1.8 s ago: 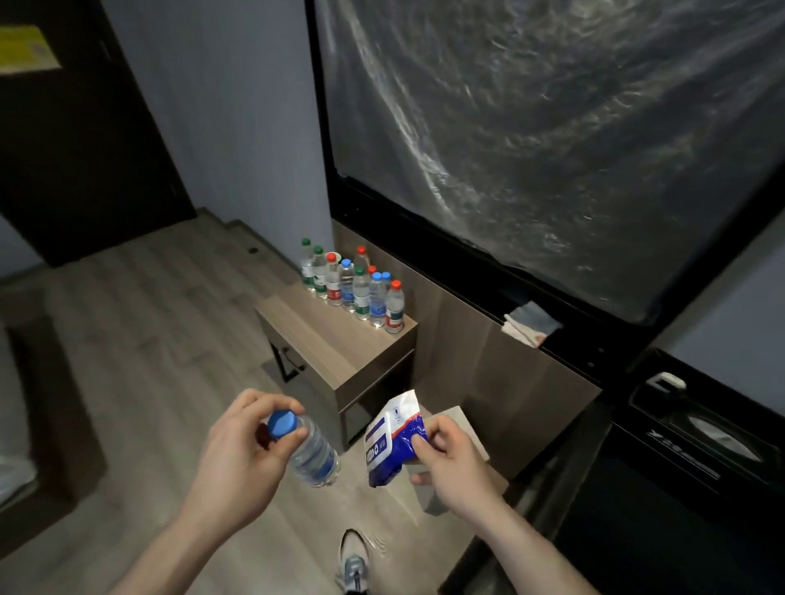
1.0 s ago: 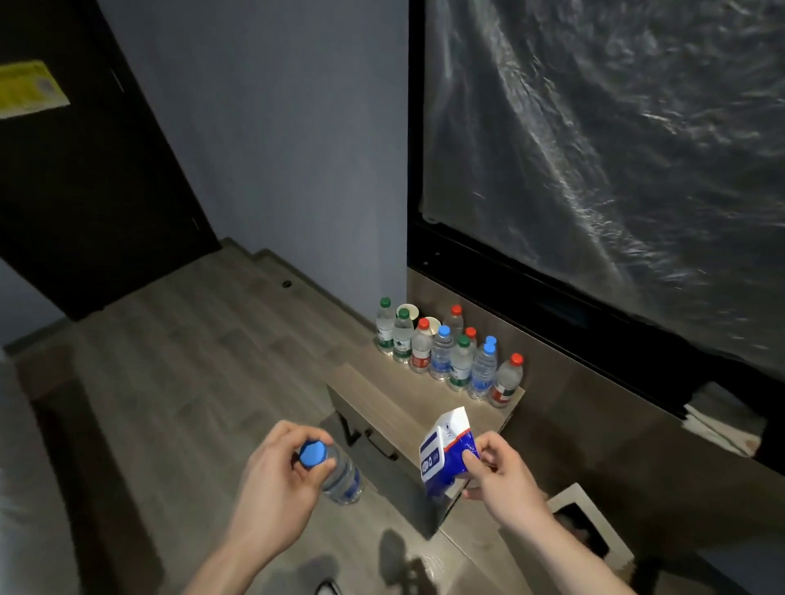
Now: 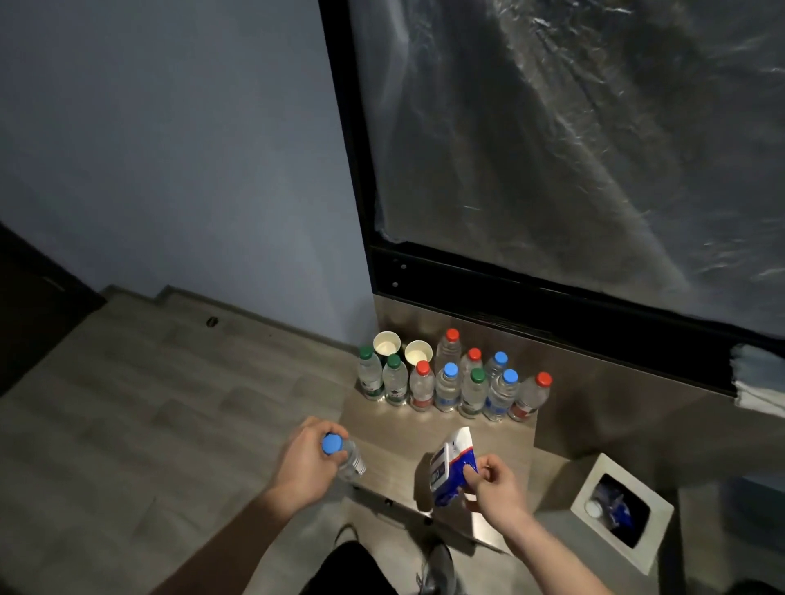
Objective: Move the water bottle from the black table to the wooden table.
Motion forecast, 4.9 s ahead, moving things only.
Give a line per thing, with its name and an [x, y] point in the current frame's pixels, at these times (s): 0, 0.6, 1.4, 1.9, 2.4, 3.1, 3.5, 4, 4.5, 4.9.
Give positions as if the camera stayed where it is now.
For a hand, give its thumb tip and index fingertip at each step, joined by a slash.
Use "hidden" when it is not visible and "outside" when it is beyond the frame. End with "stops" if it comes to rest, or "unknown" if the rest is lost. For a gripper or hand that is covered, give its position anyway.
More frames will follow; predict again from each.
clear water bottle with blue cap: [346, 456] [360, 412] [361, 404] stops
blue and white wet wipes pack: [451, 466] [406, 425] [402, 432] stops
left hand: [343, 458]/[348, 445] [350, 402]/[359, 392] [348, 399]/[361, 382] [482, 490]/[500, 456] outside outside outside outside outside outside
right hand: [466, 477]/[472, 483] [413, 429]/[414, 428] [413, 439]/[428, 422] [589, 580]/[606, 535] outside outside outside outside outside outside

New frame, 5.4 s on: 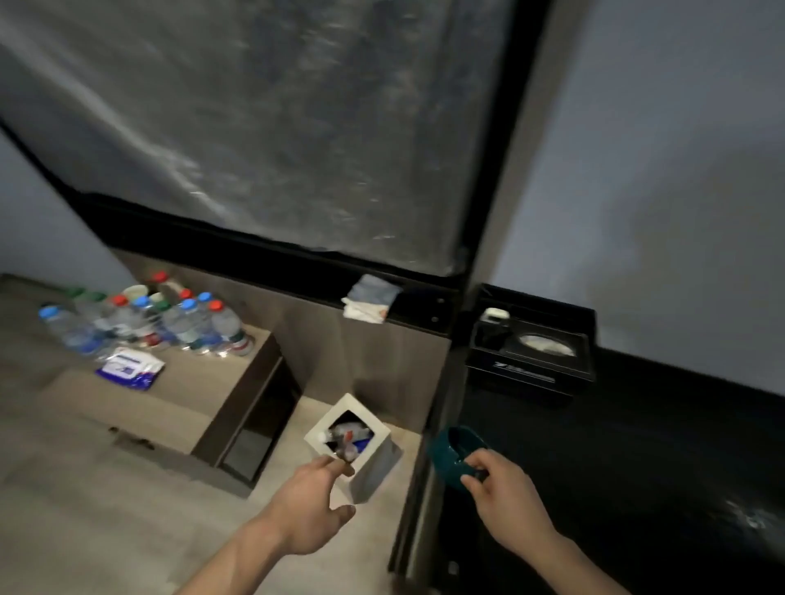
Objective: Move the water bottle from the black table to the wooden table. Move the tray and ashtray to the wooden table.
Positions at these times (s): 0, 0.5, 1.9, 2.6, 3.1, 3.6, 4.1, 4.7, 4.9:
dark teal ashtray: [459, 455] [251, 429] [225, 372] [217, 367] stops
left hand: [356, 502]/[353, 466] [133, 516]/[135, 481] [110, 389]/[122, 377] [109, 385]/[123, 374] [98, 380]/[119, 363] [197, 391]/[222, 360] [344, 408]/[352, 371] [480, 347]/[462, 333] [485, 342]/[466, 330]
right hand: [461, 481]/[459, 473] [235, 449]/[238, 442] [204, 379]/[206, 378] [189, 384]/[200, 366] [167, 382]/[192, 364] [262, 427]/[308, 397] [448, 459]/[485, 429] [572, 392]/[604, 386] [581, 377]/[608, 373]

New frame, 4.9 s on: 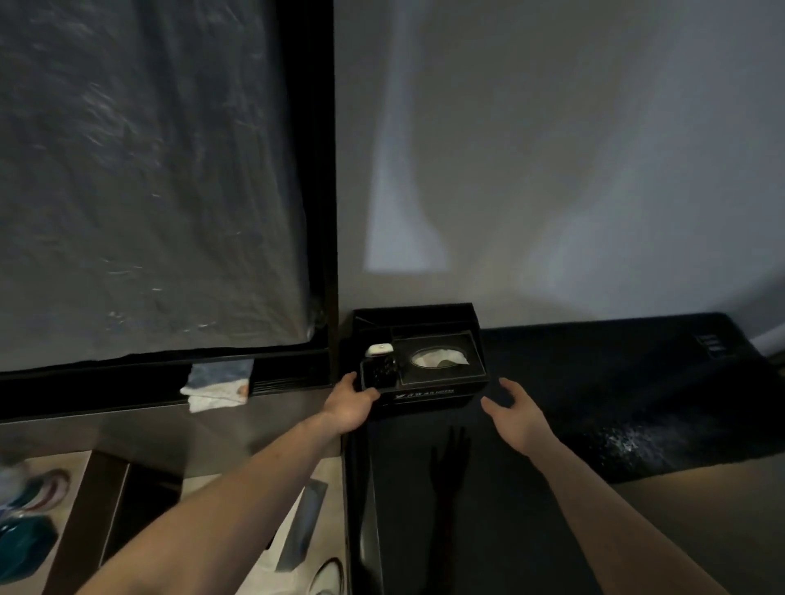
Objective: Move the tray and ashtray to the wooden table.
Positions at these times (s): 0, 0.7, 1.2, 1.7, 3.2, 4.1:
black organizer tray with tissue box: [420, 356] [427, 357] [438, 371] [476, 385] outside outside
left hand: [378, 391]/[352, 375] [376, 394]/[371, 376] [388, 406]/[378, 366] [434, 421]/[425, 383] outside outside
right hand: [483, 398]/[503, 378] [486, 359]/[482, 350] [492, 358]/[489, 355] [534, 370]/[526, 363] outside outside

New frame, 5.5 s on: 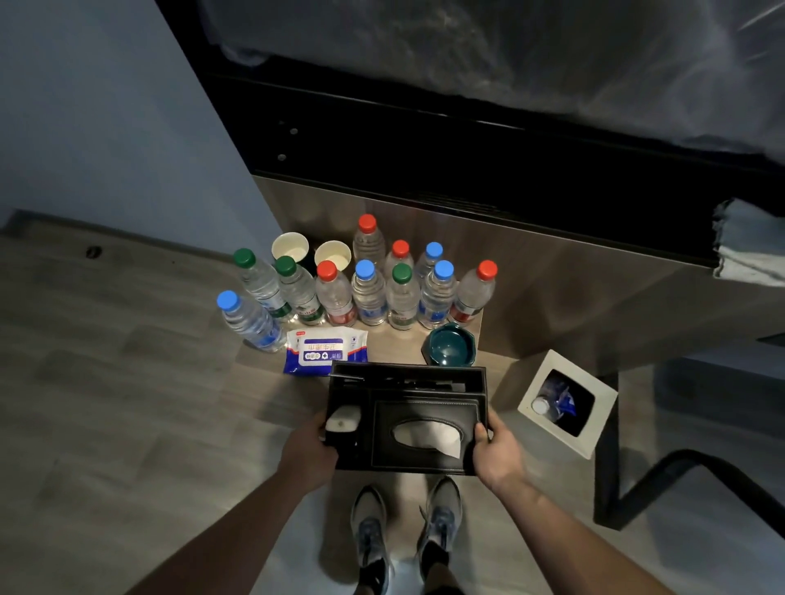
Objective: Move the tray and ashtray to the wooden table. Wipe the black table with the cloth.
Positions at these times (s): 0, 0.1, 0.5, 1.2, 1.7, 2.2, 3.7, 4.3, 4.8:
white and grey cleaning cloth: [751, 245] [751, 245] [751, 245] [751, 245] [759, 249] [723, 260] outside outside outside
left hand: [328, 449]/[338, 416] [324, 447]/[338, 413] [330, 470]/[340, 435] [500, 409]/[502, 354] [665, 316]/[645, 276] [717, 308]/[698, 270] outside outside outside
right hand: [481, 429]/[477, 399] [482, 428]/[477, 397] [476, 449]/[480, 422] [713, 373]/[735, 318] [737, 296]/[763, 245] [759, 289]/[736, 273] outside outside outside

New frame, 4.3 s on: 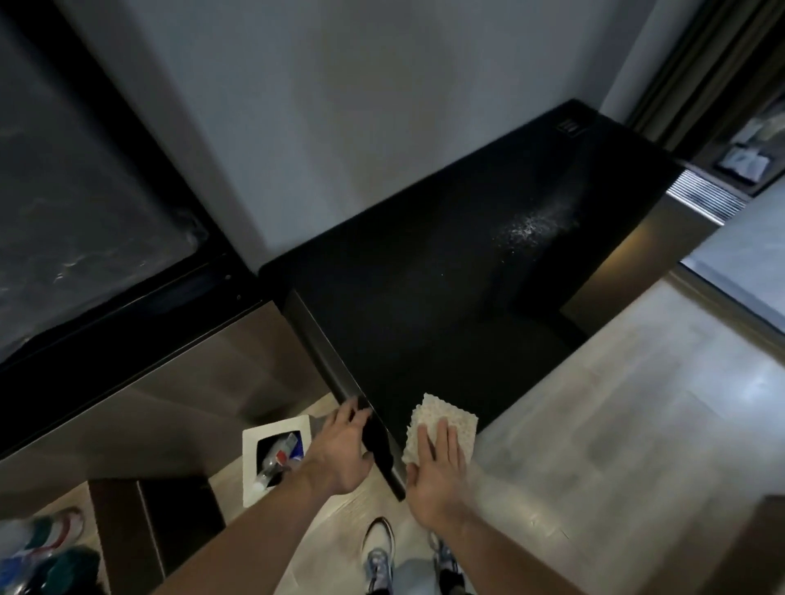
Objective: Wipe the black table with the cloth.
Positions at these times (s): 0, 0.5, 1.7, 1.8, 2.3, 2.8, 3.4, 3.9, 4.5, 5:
white and grey cleaning cloth: [440, 431] [486, 394] [628, 261] [643, 250] [647, 227] [699, 180] [670, 199] [706, 155] [637, 200] [593, 228]
left hand: [372, 451]/[368, 402] [416, 429]/[413, 376] [571, 318]/[556, 272] [579, 311]/[559, 263] [584, 296]/[563, 249] [614, 276]/[564, 239] [633, 274]/[577, 243] [628, 279]/[576, 246] [605, 302]/[566, 283] [550, 344]/[506, 321]
right hand: [410, 458]/[426, 418] [462, 422]/[474, 380] [606, 285]/[614, 257] [619, 274]/[627, 247] [634, 255]/[631, 227] [704, 201]/[687, 180] [686, 220]/[658, 199] [726, 163]/[705, 152] [631, 221]/[619, 204] [598, 240]/[587, 225]

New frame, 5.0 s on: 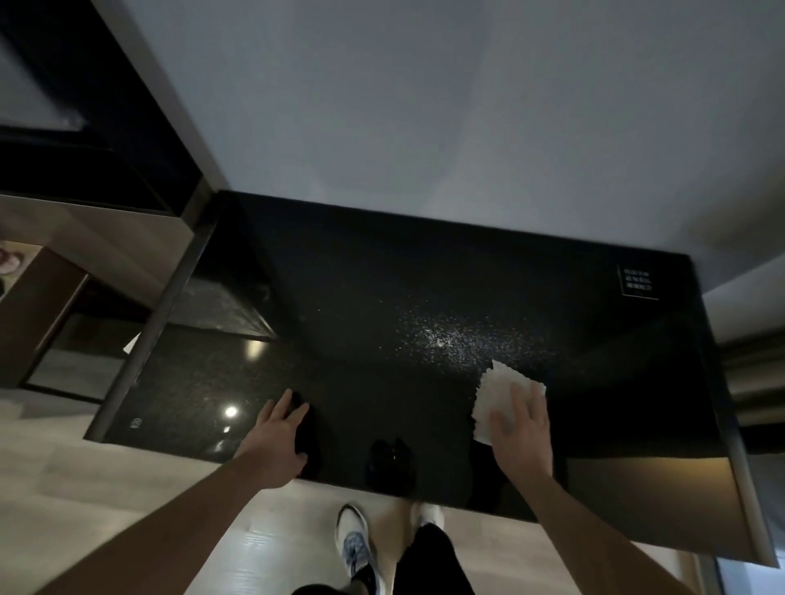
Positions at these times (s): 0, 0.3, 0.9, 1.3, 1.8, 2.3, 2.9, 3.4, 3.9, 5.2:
white and grey cleaning cloth: [507, 400] [499, 392] [381, 356] [249, 328] [172, 306] [312, 359] [88, 294] [206, 313] [119, 274] [243, 332]
left hand: [304, 452]/[304, 397] [304, 439]/[299, 385] [227, 407]/[229, 359] [137, 416]/[120, 362] [110, 426]/[131, 377] [109, 420]/[125, 373] [81, 431]/[111, 405] [87, 429]/[118, 389] [83, 436]/[107, 396] [259, 362]/[262, 324]
right hand: [494, 416]/[509, 392] [475, 406]/[500, 381] [360, 374]/[381, 346] [230, 344]/[247, 315] [177, 325]/[179, 296] [287, 374]/[312, 349] [98, 294]/[107, 282] [185, 326]/[200, 303] [129, 289]/[132, 267] [367, 459]/[401, 426]

